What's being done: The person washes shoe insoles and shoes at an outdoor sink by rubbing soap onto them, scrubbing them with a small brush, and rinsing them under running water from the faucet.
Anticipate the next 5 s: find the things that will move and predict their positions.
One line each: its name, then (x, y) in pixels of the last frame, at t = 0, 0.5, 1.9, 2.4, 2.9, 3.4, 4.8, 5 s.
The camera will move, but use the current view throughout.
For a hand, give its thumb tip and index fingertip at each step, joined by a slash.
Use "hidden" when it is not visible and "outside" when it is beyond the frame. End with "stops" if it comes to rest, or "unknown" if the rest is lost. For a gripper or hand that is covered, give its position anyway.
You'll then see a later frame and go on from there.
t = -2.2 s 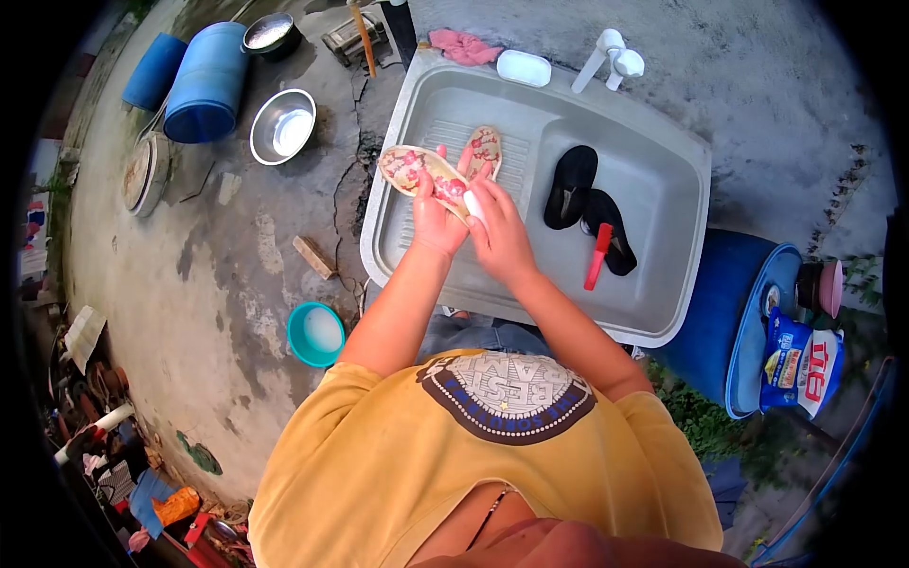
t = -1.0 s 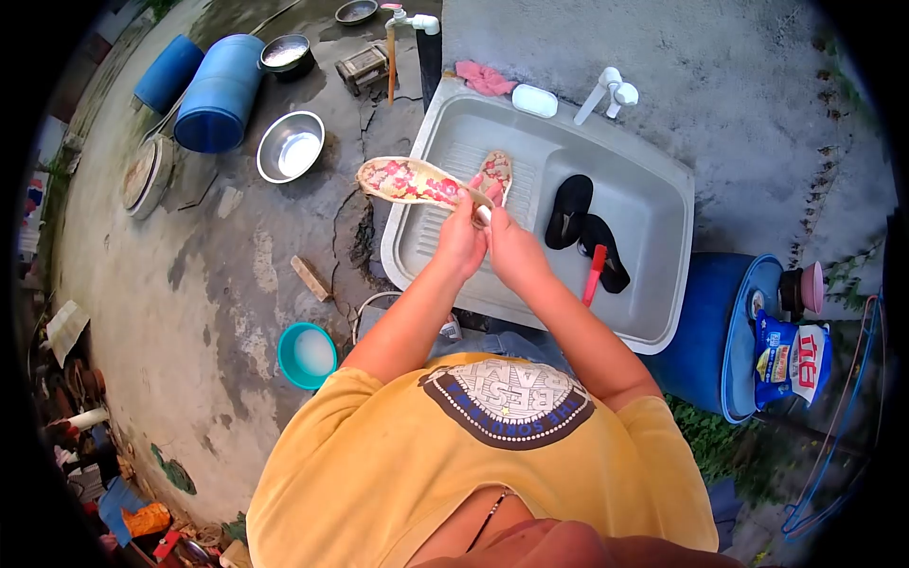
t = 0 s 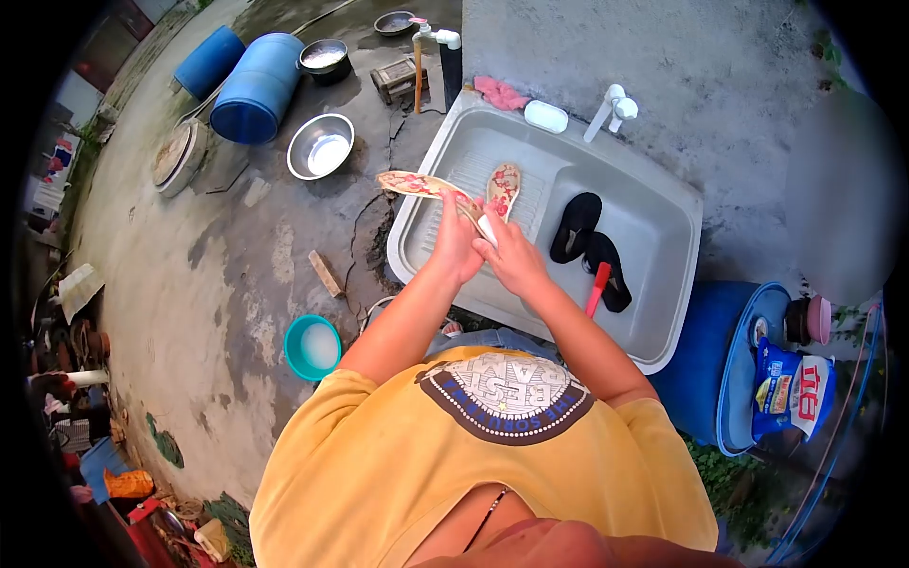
floral insole: (433, 189) (501, 205) (485, 301) (487, 286) (493, 271) (462, 226) (449, 229) (449, 229)
pale pink soap bar: (487, 229) (533, 252) hidden hidden hidden (535, 121) (546, 117) (546, 117)
red scrub brush: (598, 288) (598, 288) (598, 288) (598, 288) (598, 288) (598, 288) (607, 266) (538, 230)
left hand: (445, 192)/(488, 198) (517, 230)/(506, 196) (474, 215)/(503, 218) (481, 217)/(506, 222) (484, 189)/(511, 194) (481, 193)/(488, 185) (500, 237)/(508, 222) (492, 244)/(500, 225)
right hand: (480, 241)/(485, 209) (542, 241)/(529, 227) (474, 236)/(478, 214) (481, 219)/(486, 200) (485, 203)/(487, 178) (536, 122)/(537, 99) (592, 277)/(600, 274) (543, 250)/(543, 225)

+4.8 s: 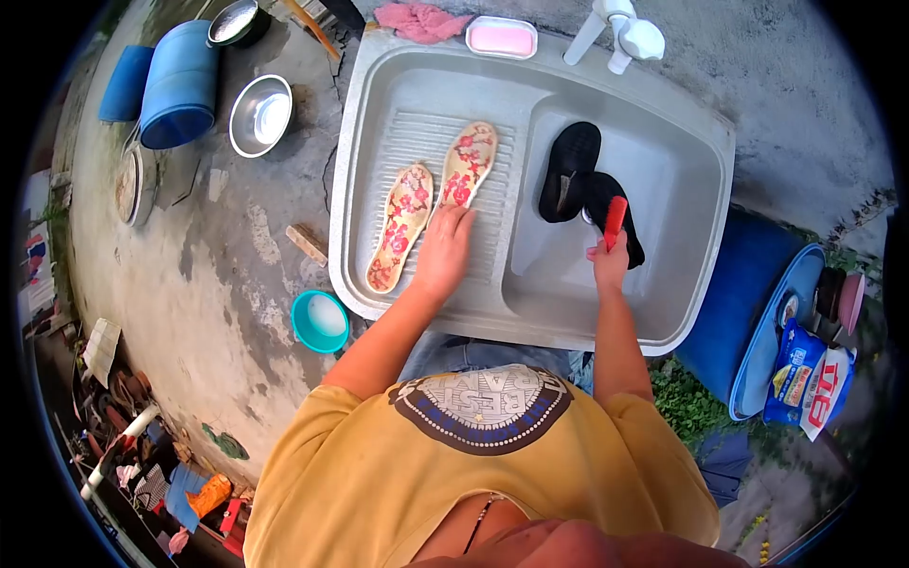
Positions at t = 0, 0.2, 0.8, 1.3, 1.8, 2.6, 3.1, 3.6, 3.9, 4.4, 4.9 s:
red scrub brush: (614, 226) (510, 225) (440, 217) (446, 208) (481, 141) (470, 158) (445, 207) (481, 152) (466, 200) (492, 137) (472, 153)
left hand: (463, 233)/(470, 211) (454, 249)/(458, 223) (449, 251)/(451, 231) (448, 249)/(451, 229) (447, 249)/(449, 228) (449, 248)/(453, 227) (449, 248)/(453, 227) (449, 248)/(453, 228) (448, 248)/(452, 228) (449, 247)/(455, 227) (434, 262)/(434, 244)
right hand: (595, 237)/(605, 229) (524, 239)/(520, 205) (467, 241)/(450, 212) (475, 220)/(457, 204) (509, 166)/(487, 149) (503, 187)/(476, 168) (481, 216)/(455, 205) (509, 183)/(485, 164) (503, 221)/(474, 206) (519, 163)/(501, 139) (495, 183)/(479, 161)

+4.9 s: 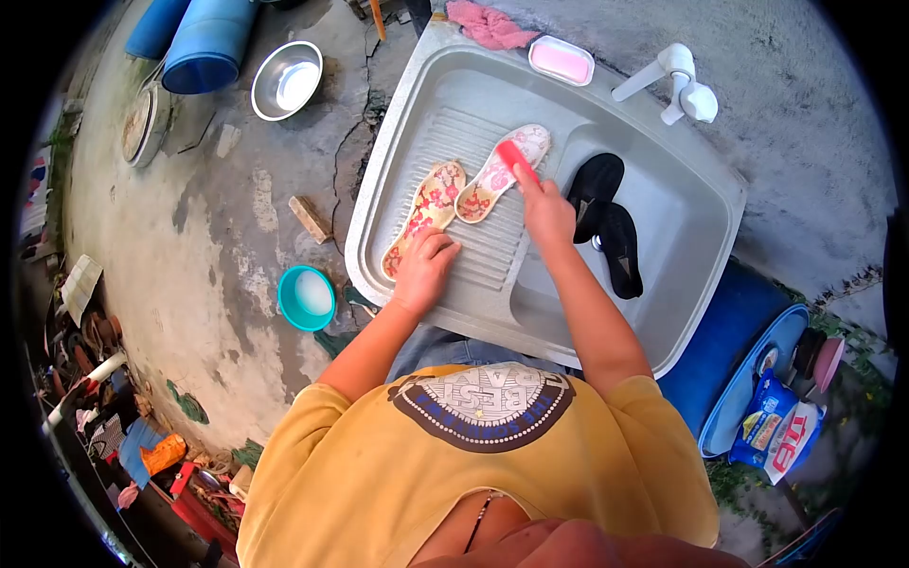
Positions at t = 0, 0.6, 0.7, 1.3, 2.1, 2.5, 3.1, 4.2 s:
floral insole: (497, 175) (494, 187) (489, 187) (495, 184) (493, 188) (492, 188) (501, 176) (512, 198)
red scrub brush: (517, 163) (485, 225) (508, 195) (501, 201) (533, 144) (529, 147) (503, 192) (555, 178)
left hand: (454, 259)/(458, 242) (453, 243)/(450, 237) (452, 245)/(448, 242) (454, 244)/(448, 244) (464, 241)/(455, 233) (468, 243)/(457, 229) (473, 242)/(464, 232) (488, 195)/(497, 156)
right hand: (525, 195)/(515, 172) (509, 251)/(489, 231) (519, 230)/(505, 208) (509, 234)/(498, 213) (525, 171)/(527, 165) (522, 179)/(525, 168) (513, 221)/(509, 193) (560, 208)/(560, 205)

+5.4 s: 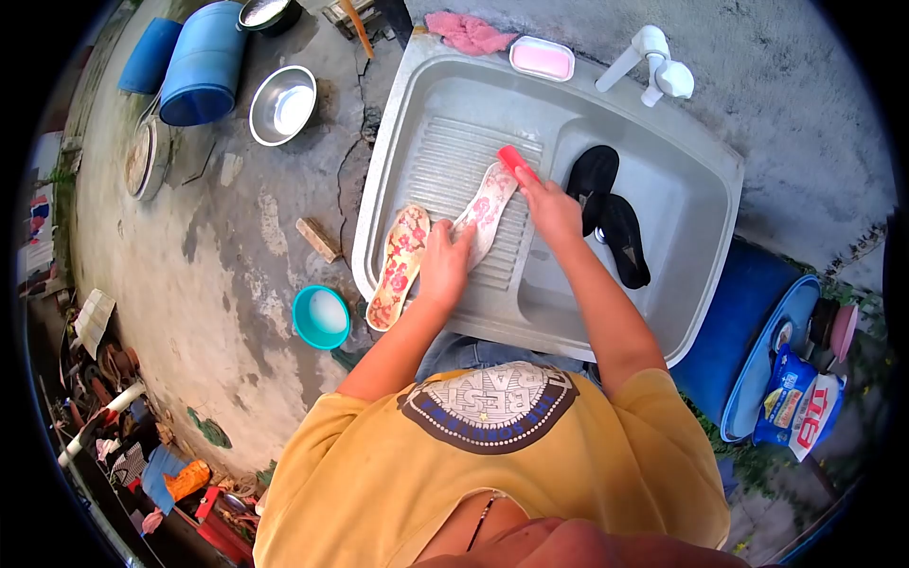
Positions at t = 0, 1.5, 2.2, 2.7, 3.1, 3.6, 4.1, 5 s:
red scrub brush: (517, 166) (493, 193) (501, 179) (492, 217) (495, 211) (520, 169) (522, 183) (475, 221)
right hand: (520, 201)/(513, 181) (508, 221)/(503, 198) (510, 212)/(504, 190) (504, 243)/(492, 220) (508, 239)/(498, 217) (519, 204)/(515, 178) (527, 215)/(525, 187) (493, 244)/(480, 222)

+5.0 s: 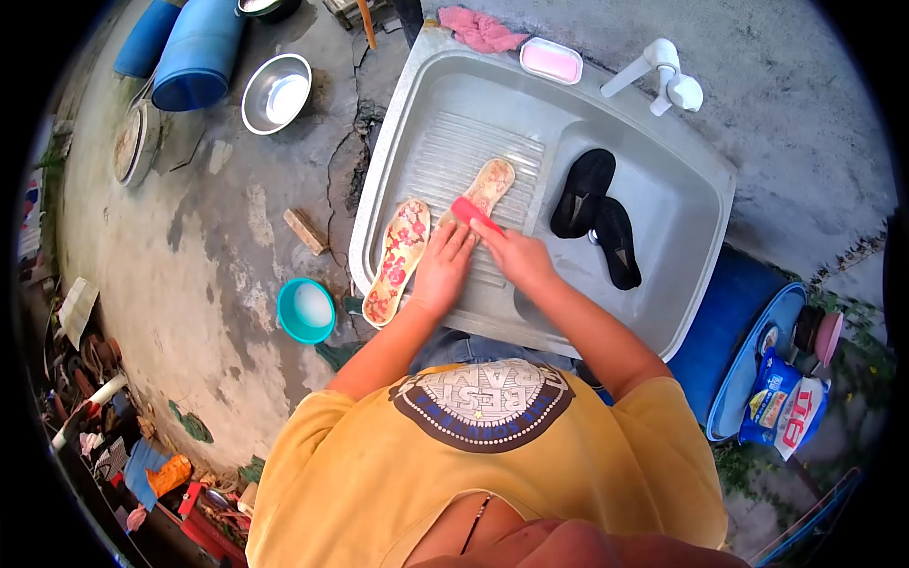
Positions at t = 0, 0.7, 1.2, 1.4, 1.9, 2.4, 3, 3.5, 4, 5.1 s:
floral insole: (476, 202) (476, 201) (474, 207) (478, 202) (470, 212) (489, 208) (510, 193) (509, 193) (509, 193) (505, 209)
red scrub brush: (476, 217) (475, 222) (508, 171) (469, 219) (492, 166) (534, 203) (542, 203) (546, 208) (561, 209) (517, 187)
left hand: (466, 259)/(471, 237) (466, 257)/(472, 236) (467, 258)/(473, 237) (467, 257)/(473, 236) (454, 257)/(468, 230) (475, 206)/(476, 187) (488, 236)/(484, 218) (509, 248)/(513, 240) (263, 263)/(249, 237) (496, 263)/(501, 241)
right hand: (493, 241)/(481, 218) (491, 237)/(485, 216) (508, 207)/(501, 185) (485, 238)/(476, 216) (500, 192)/(508, 151) (517, 230)/(528, 226) (528, 228)/(525, 230) (530, 237)/(524, 241) (545, 236)/(547, 220) (523, 212)/(515, 189)

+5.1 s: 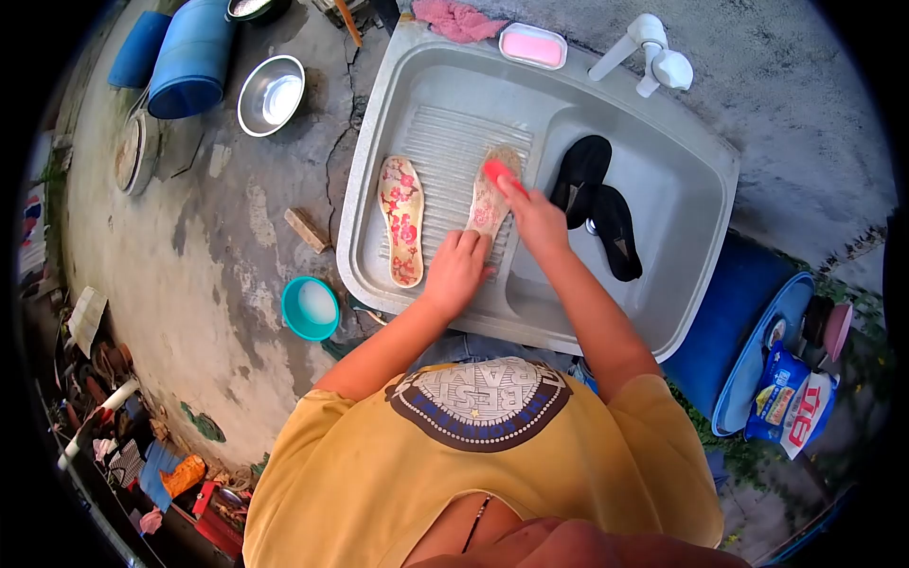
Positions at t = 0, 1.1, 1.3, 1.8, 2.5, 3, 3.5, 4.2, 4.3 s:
red scrub brush: (504, 179) (496, 214) (519, 159) (516, 163) (491, 202) (504, 152) (514, 154) (508, 161) (510, 150)
right hand: (512, 205)/(502, 181) (498, 236)/(495, 210) (515, 196)/(515, 168) (512, 192)/(516, 168) (508, 211)/(495, 191) (505, 184)/(496, 160) (513, 191)/(509, 166) (511, 190)/(507, 166) (505, 186)/(501, 163)

